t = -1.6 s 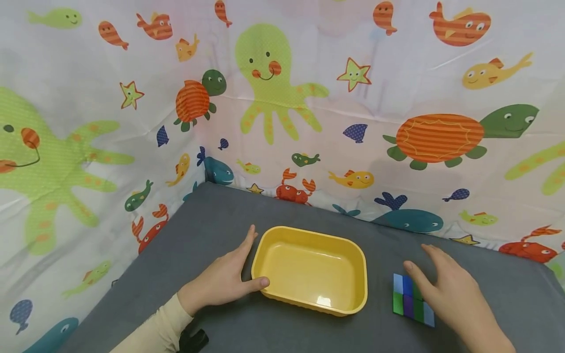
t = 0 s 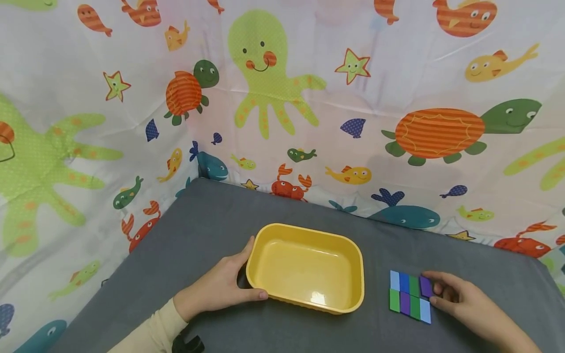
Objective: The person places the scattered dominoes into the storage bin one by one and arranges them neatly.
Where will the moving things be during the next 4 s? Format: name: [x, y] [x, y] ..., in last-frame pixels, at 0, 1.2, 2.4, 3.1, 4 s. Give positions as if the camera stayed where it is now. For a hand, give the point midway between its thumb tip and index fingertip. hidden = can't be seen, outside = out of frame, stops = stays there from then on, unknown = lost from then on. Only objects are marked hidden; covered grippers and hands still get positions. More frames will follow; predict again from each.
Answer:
purple domino: [426, 287] [433, 276] [408, 256] [370, 243] [324, 239]
right hand: [423, 282] [431, 275] [406, 255] [368, 243] [325, 239]

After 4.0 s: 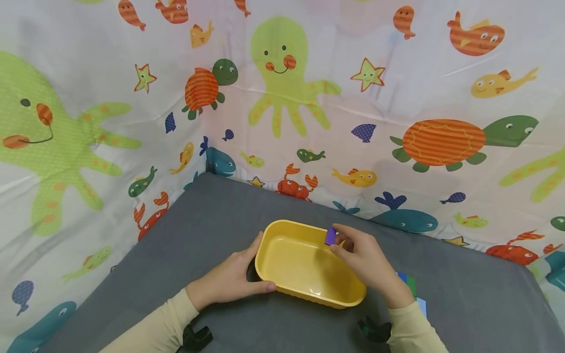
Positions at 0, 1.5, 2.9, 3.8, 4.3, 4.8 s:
purple domino: [331, 236] [286, 234] [278, 246] stops
right hand: [332, 236] [286, 235] [280, 249] [278, 248] [279, 239] [297, 232]

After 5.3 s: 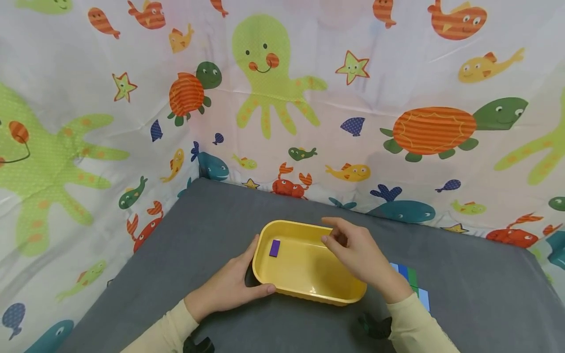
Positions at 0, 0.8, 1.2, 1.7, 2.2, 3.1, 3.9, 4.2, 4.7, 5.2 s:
light blue domino: [425, 299] [425, 299] [425, 299] [425, 299] [425, 299] [427, 301] [430, 300] [430, 296] [425, 283] [410, 273]
right hand: [322, 230] [370, 245] [395, 257] [415, 274] [422, 291] [424, 300] [429, 298] [429, 294] [423, 283] [409, 272]

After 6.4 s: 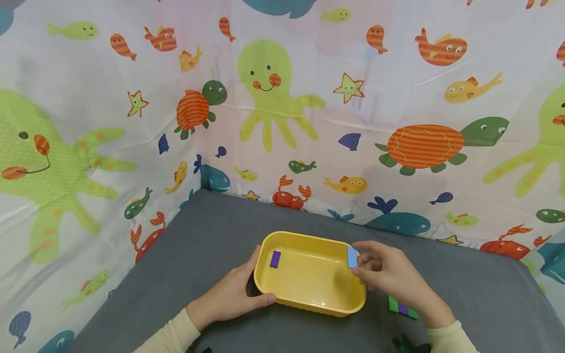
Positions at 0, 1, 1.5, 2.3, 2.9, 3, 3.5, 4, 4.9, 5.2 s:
light blue domino: [352, 257] [304, 254] [291, 253] [286, 255] [284, 258] stops
right hand: [351, 258] [305, 255] [292, 254] [287, 256] [285, 259] [284, 260] [286, 258] [291, 250] [318, 251] [332, 252]

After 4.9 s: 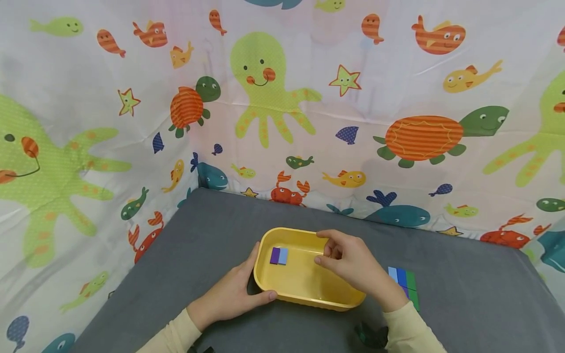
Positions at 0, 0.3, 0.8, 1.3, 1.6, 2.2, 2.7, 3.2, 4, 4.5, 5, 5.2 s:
green domino: [411, 280] [411, 280] hidden hidden hidden hidden [410, 276] [415, 276] [417, 277] [415, 268] [416, 251] [406, 245]
right hand: [317, 248] [331, 248] [361, 250] [388, 253] [397, 256] [403, 268] [407, 274] [414, 273] [416, 276] [414, 267] [412, 251] [403, 245]

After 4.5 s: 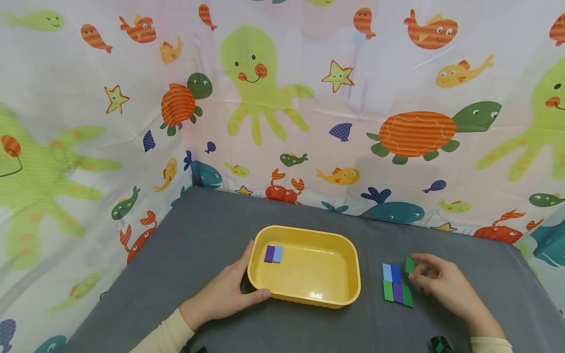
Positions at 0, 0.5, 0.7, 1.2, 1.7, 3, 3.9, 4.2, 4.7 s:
green domino: [410, 265] [409, 248] [400, 242] [368, 232] [336, 234] [287, 245] [287, 253] stops
right hand: [408, 264] [406, 248] [397, 241] [366, 232] [336, 233] [288, 246] [288, 253] stops

